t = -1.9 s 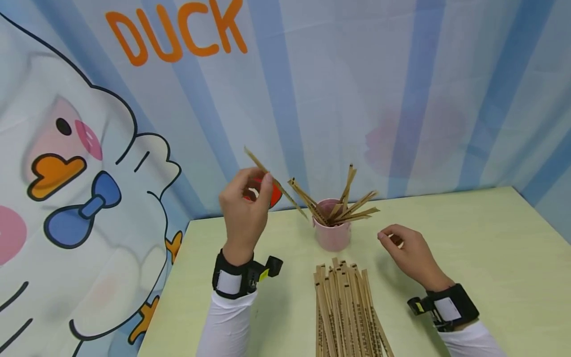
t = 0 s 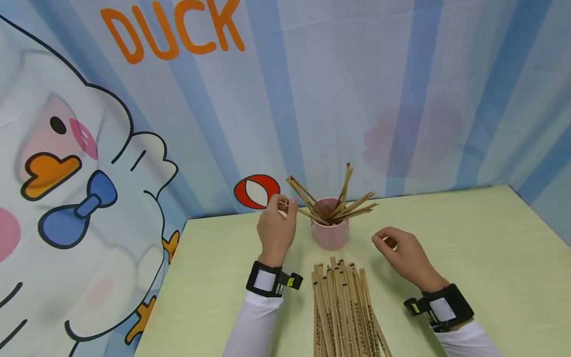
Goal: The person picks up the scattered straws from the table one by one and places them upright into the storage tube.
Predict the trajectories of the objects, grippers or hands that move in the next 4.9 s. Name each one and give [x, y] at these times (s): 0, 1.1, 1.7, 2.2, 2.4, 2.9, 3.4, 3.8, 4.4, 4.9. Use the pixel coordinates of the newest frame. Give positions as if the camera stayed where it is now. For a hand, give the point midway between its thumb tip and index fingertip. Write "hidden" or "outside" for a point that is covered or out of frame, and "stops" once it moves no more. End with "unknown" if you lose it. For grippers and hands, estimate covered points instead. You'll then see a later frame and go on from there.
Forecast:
brown paper-wrapped straw: hidden hidden [376, 322] [383, 301] [383, 286] [388, 194] [362, 172] [339, 196] [334, 209] hidden
left hand: [292, 201] [267, 214] [270, 216] stops
right hand: [366, 236] [363, 277] [359, 276] [365, 258] [371, 238] [398, 171] [372, 156] [344, 182] [334, 204] [340, 195]

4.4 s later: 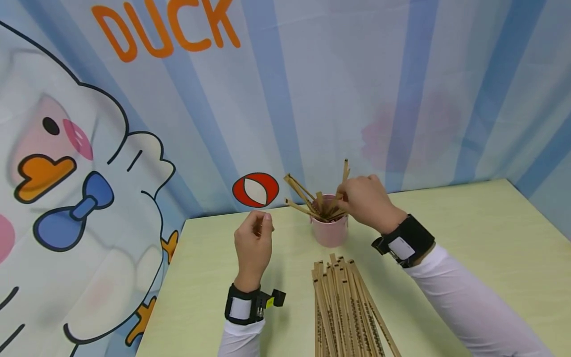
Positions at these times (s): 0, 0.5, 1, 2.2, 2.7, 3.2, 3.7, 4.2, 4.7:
brown paper-wrapped straw: hidden hidden hidden hidden [316, 316] [311, 314] [305, 293] [299, 272] [293, 233]
left hand: [271, 215] [271, 215] [272, 216] [313, 282] [318, 288] [311, 272] [301, 246] [292, 235] [278, 217]
right hand: [333, 201] [339, 192] [390, 199] [374, 220] [373, 220] [373, 220] [371, 222] [369, 224] [367, 224]

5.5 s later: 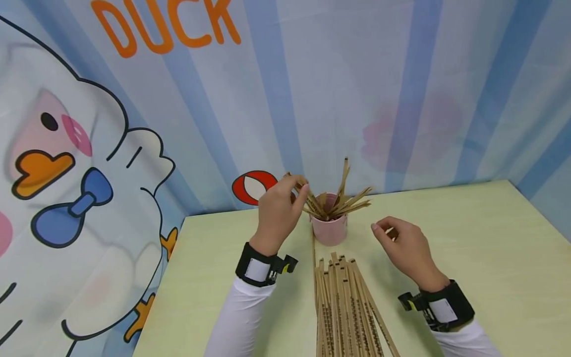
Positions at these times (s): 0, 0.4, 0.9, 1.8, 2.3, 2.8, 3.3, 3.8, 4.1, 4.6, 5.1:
brown paper-wrapped straw: [310, 201] [315, 212] hidden hidden hidden hidden hidden hidden hidden hidden hidden
brown paper-wrapped straw: hidden hidden hidden hidden hidden [377, 316] [380, 315] [392, 303] [395, 279] [400, 188] [361, 164]
left hand: [305, 185] [314, 195] [319, 204] [274, 218] stops
right hand: [366, 225] [364, 226] [364, 228] [359, 247] [357, 271] [360, 279] [360, 276] [364, 256] [380, 225] [418, 163] [372, 146]

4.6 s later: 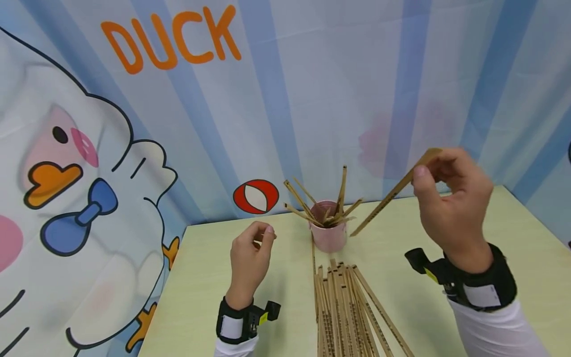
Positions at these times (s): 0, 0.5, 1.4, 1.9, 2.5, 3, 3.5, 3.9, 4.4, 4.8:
brown paper-wrapped straw: [393, 192] [357, 171] [334, 203] hidden hidden hidden hidden hidden hidden hidden
brown paper-wrapped straw: [315, 274] [315, 274] [315, 274] [315, 274] [315, 274] [315, 274] [315, 274] [314, 272] [305, 272] [273, 248]
left hand: [274, 225] [274, 226] [274, 226] [273, 226] [274, 226] [285, 231] [309, 256] [311, 260] [300, 254] [273, 232]
right hand: [409, 169] [366, 153] [329, 195] [338, 187] [381, 200] [376, 213] [369, 221] stops

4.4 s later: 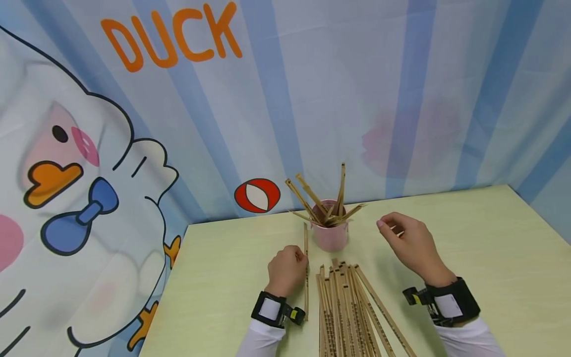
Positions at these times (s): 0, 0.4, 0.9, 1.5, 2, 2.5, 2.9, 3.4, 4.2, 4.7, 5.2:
brown paper-wrapped straw: [306, 272] [274, 248] [246, 197] [303, 180] [320, 191] [321, 203] [326, 205] stops
brown paper-wrapped straw: [385, 310] [385, 310] [385, 310] [385, 310] [385, 310] [385, 310] [385, 310] [385, 310] [385, 310] [385, 312] [393, 302]
left hand: [301, 254] [274, 231] [253, 200] [301, 180] [318, 196] [317, 208] [310, 197] [271, 213] [269, 218] stops

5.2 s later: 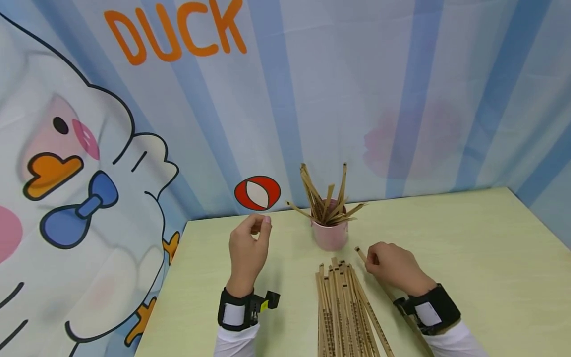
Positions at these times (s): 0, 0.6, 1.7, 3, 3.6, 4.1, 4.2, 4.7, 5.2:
brown paper-wrapped straw: [393, 301] [388, 230] [344, 189] hidden hidden hidden hidden hidden hidden
brown paper-wrapped straw: hidden hidden hidden hidden hidden [319, 321] [319, 320] [311, 318] [307, 270]
left hand: [271, 217] [274, 219] [275, 220] [278, 221] [310, 263] [314, 280] [314, 280] [310, 275] [298, 232]
right hand: [363, 258] [380, 200] [342, 174] [376, 186] [368, 224] [363, 242] stops

